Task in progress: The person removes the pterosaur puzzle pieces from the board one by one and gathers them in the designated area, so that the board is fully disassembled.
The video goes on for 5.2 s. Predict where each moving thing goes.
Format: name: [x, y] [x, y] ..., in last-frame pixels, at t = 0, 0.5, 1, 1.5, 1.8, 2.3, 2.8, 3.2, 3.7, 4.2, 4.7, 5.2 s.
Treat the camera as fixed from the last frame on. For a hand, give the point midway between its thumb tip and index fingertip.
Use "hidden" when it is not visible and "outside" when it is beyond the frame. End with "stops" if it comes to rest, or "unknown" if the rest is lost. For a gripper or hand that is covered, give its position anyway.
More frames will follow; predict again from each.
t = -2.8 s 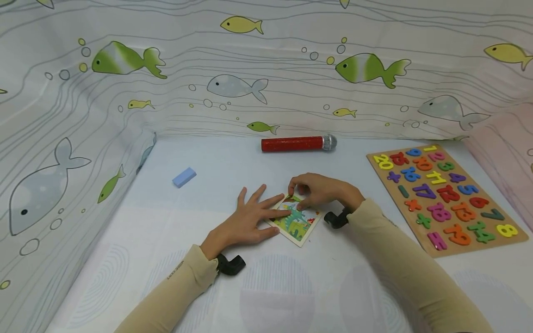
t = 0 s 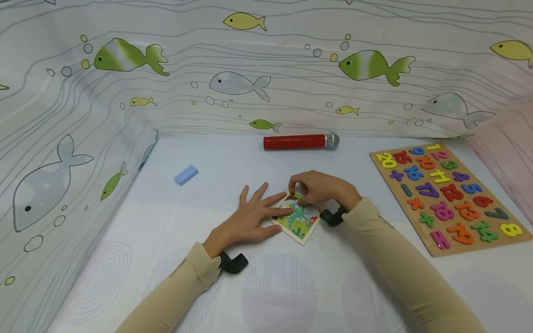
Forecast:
green and brown corner puzzle piece: [294, 197] [295, 197] [294, 197] [291, 199] [289, 201] [290, 199] [289, 200] [297, 183] [305, 169] [306, 168] stops
right hand: [291, 201] [291, 200] [292, 199] [289, 200] [287, 199] [287, 199] [284, 199] [294, 181] [302, 165] stops

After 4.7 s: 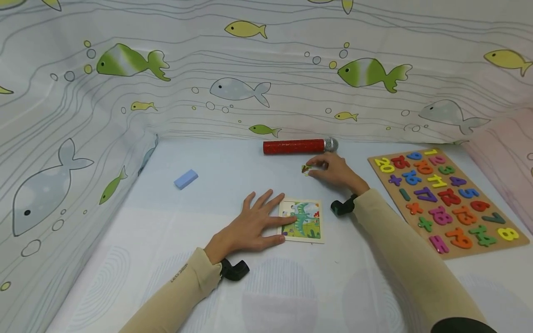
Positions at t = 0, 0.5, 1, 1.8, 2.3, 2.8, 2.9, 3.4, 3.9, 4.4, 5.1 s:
right hand: [304, 170] [304, 167] [309, 169] [295, 209] stops

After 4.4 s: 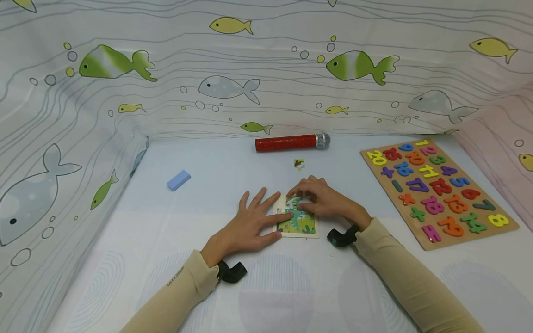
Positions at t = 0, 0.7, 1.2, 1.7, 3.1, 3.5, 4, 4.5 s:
teal and white edge puzzle piece: [295, 203] [294, 203] [295, 203] [296, 201] [302, 189] [314, 174] [315, 166] [315, 165]
right hand: [288, 203] [288, 205] [287, 206] [288, 204] [297, 189] [310, 175] [313, 167] [312, 165]

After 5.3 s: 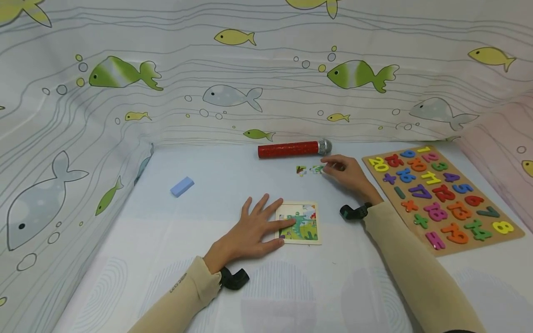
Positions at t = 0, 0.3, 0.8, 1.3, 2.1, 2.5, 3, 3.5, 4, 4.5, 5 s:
right hand: [319, 165] [321, 167] [304, 207] [302, 217] [301, 218] [301, 213] [302, 211] [301, 211] [301, 210] [301, 209] [307, 202]

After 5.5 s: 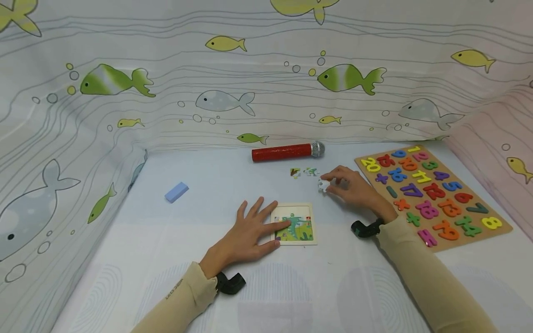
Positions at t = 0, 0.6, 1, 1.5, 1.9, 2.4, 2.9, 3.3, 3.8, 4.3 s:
pale blue and red corner puzzle piece: [324, 186] [329, 174] stops
right hand: [320, 185] [326, 172] [325, 172] [325, 171] [326, 168] [313, 179] [290, 212] [286, 221] [282, 222] [280, 223]

